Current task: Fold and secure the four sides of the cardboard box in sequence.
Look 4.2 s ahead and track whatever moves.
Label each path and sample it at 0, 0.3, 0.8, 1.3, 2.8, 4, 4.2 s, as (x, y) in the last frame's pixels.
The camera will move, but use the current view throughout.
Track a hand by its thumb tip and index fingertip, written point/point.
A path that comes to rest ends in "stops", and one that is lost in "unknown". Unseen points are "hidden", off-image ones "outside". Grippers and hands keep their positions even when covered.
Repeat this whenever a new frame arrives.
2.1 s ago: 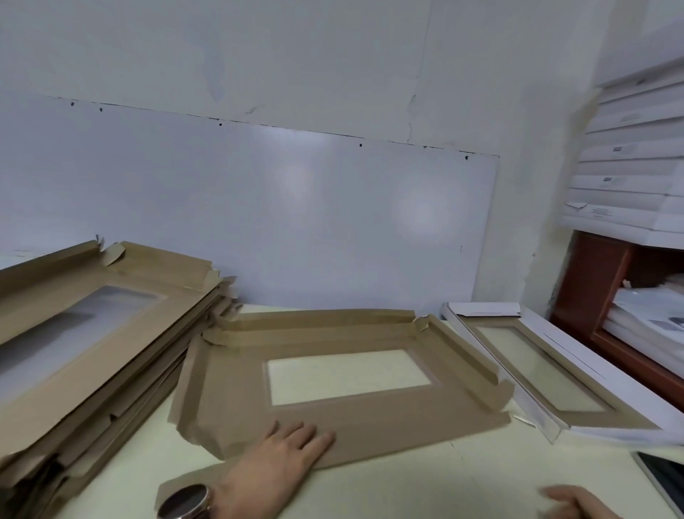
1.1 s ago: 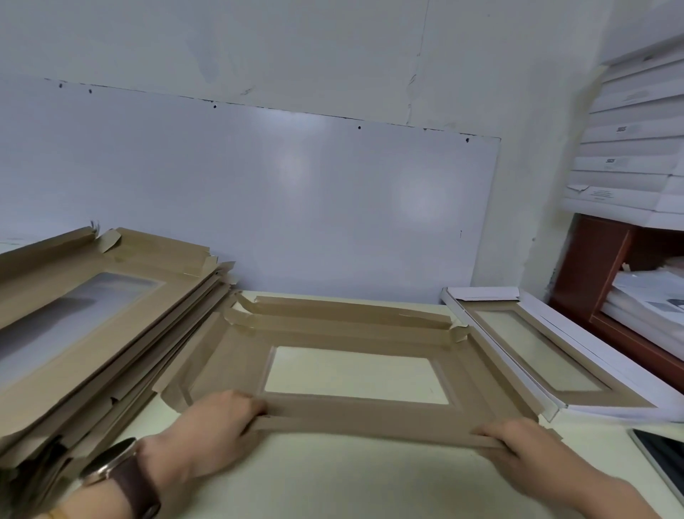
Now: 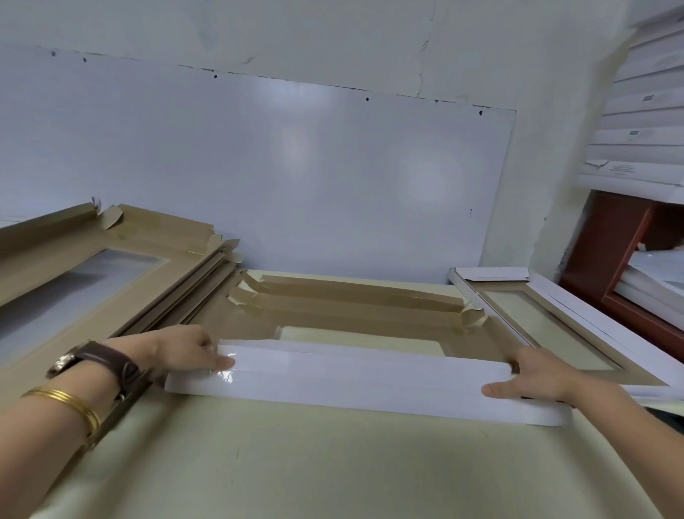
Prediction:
left hand: (234, 358)/(202, 364) (237, 362)/(197, 366) (235, 363)/(225, 331) (342, 389)/(346, 360) (259, 378)/(235, 345) (250, 372)/(237, 357) (257, 375)/(258, 345)
right hand: (481, 391)/(502, 382) (472, 383)/(502, 370) (474, 386)/(509, 364) (345, 386)/(354, 354) (485, 401)/(496, 374) (482, 391)/(490, 371) (476, 389)/(469, 368)

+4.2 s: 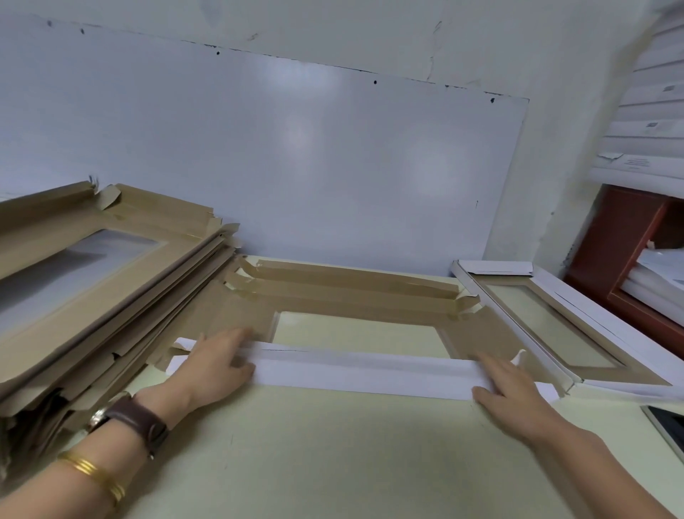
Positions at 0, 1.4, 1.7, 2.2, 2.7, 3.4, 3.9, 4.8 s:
left hand: (254, 361)/(256, 331) (289, 401)/(271, 383) (317, 419)/(327, 375) (371, 443)/(370, 384) (307, 449)/(317, 385) (295, 424)/(302, 386) (287, 373)/(284, 372) (341, 397)/(346, 360)
right hand: (477, 383)/(470, 361) (493, 439)/(512, 427) (451, 465)/(447, 421) (369, 444)/(360, 385) (455, 460)/(439, 404) (474, 438)/(461, 412) (476, 393)/(482, 406) (330, 407)/(344, 362)

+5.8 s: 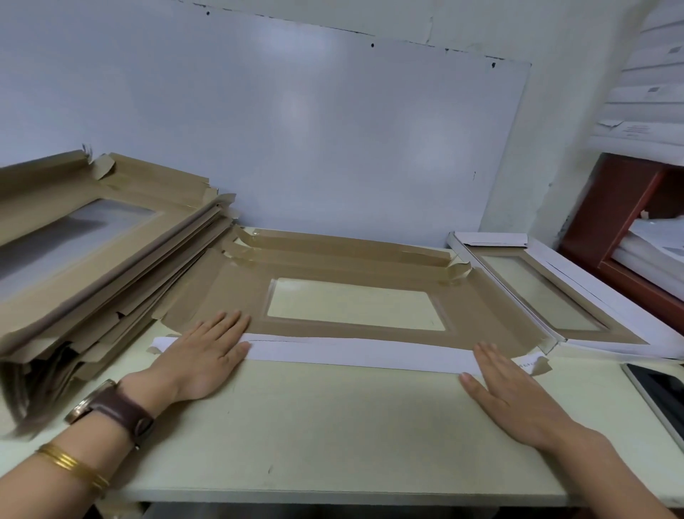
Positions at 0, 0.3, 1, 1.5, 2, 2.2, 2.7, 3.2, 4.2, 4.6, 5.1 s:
brown and white cardboard box blank with clear window: (354, 304) (355, 304) (355, 303) (355, 302) (357, 303) (354, 302) (354, 302) (355, 309) (368, 311) stops
left hand: (247, 339)/(248, 310) (245, 338)/(241, 308) (240, 337)/(235, 307) (244, 335)/(235, 306) (269, 357)/(284, 343) (321, 363)/(320, 343) (334, 345)/(327, 345) (332, 330)/(315, 340) (249, 325)/(232, 334) (242, 321)/(229, 335) (246, 317)/(227, 335)
right hand: (466, 377)/(477, 341) (475, 374)/(490, 344) (474, 373)/(491, 343) (472, 372)/(491, 341) (467, 376)/(465, 338) (433, 376)/(428, 344) (405, 352)/(396, 347) (404, 341)/(417, 351) (506, 354)/(534, 373) (503, 350)/(531, 368) (495, 343)/(518, 369)

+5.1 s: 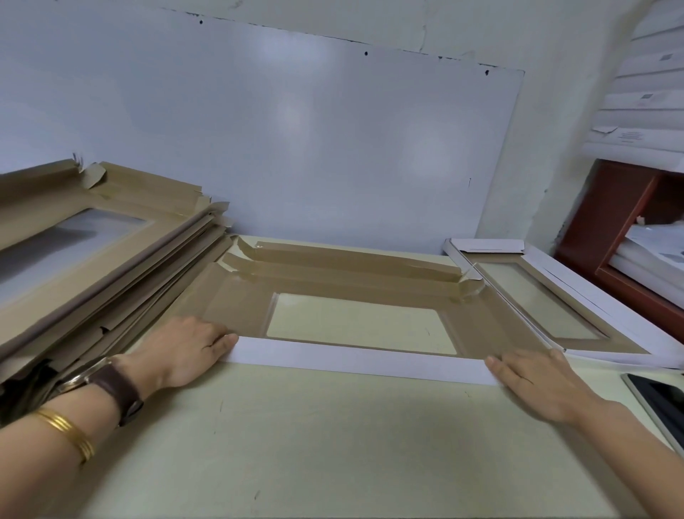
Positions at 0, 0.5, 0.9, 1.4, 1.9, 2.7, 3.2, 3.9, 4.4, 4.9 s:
brown and white cardboard box blank with clear window: (359, 323) (361, 323) (360, 323) (359, 323) (359, 323) (359, 323) (368, 320) (366, 319) (351, 330) (345, 333)
left hand: (236, 330)/(216, 348) (241, 336)/(255, 326) (341, 347)/(342, 316) (332, 348)/(332, 322) (267, 341)/(268, 314) (235, 333)/(235, 309) (318, 355)/(319, 330) (355, 386)/(362, 343) (284, 389)/(317, 351) (253, 368)/(299, 349)
right hand: (492, 354)/(517, 381) (478, 358)/(463, 350) (337, 353)/(346, 319) (355, 355)/(354, 329) (457, 365)/(448, 340) (495, 371)/(482, 344) (484, 379)/(482, 355) (343, 408)/(360, 420) (452, 341)/(416, 319) (461, 353)/(418, 331)

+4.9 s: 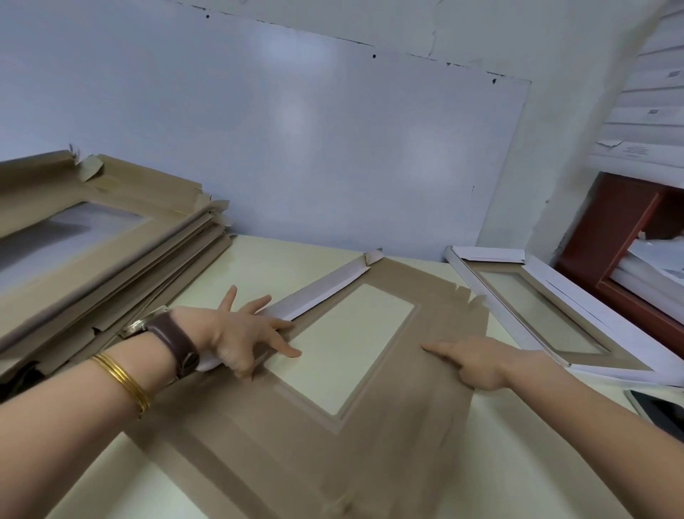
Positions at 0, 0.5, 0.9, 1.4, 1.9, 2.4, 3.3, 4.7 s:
left hand: (251, 374)/(299, 355) (301, 350)/(288, 337) (298, 343)/(302, 317) (301, 441)/(321, 378) (259, 374)/(246, 381) (272, 354)/(242, 344) (312, 382)/(317, 335) (238, 346)/(244, 325)
right hand: (465, 365)/(421, 340) (408, 393)/(429, 401) (377, 473)/(403, 427) (410, 412)/(395, 396) (442, 399)/(428, 386) (432, 375)/(459, 371) (387, 383)/(388, 341) (428, 379)/(417, 348)

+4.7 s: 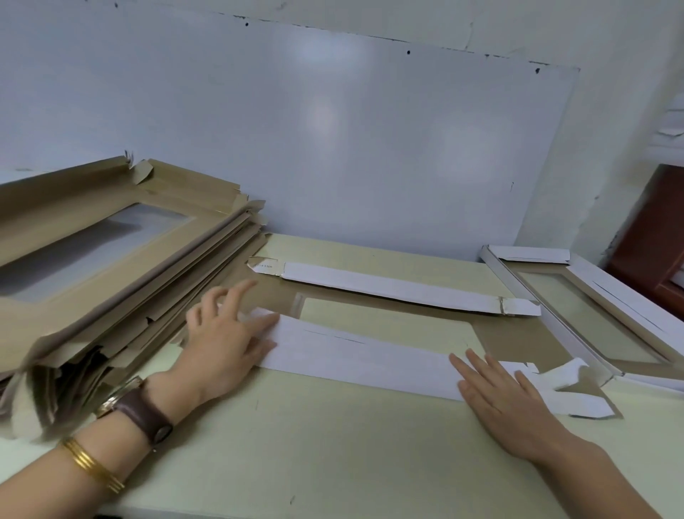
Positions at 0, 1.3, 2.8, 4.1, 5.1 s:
left hand: (275, 339)/(280, 320) (327, 360)/(335, 330) (261, 329)/(267, 300) (340, 428)/(329, 376) (297, 428)/(311, 357)
right hand: (464, 381)/(453, 349) (466, 380)/(455, 351) (513, 369)/(510, 339) (425, 435)/(425, 389) (483, 455)/(468, 394)

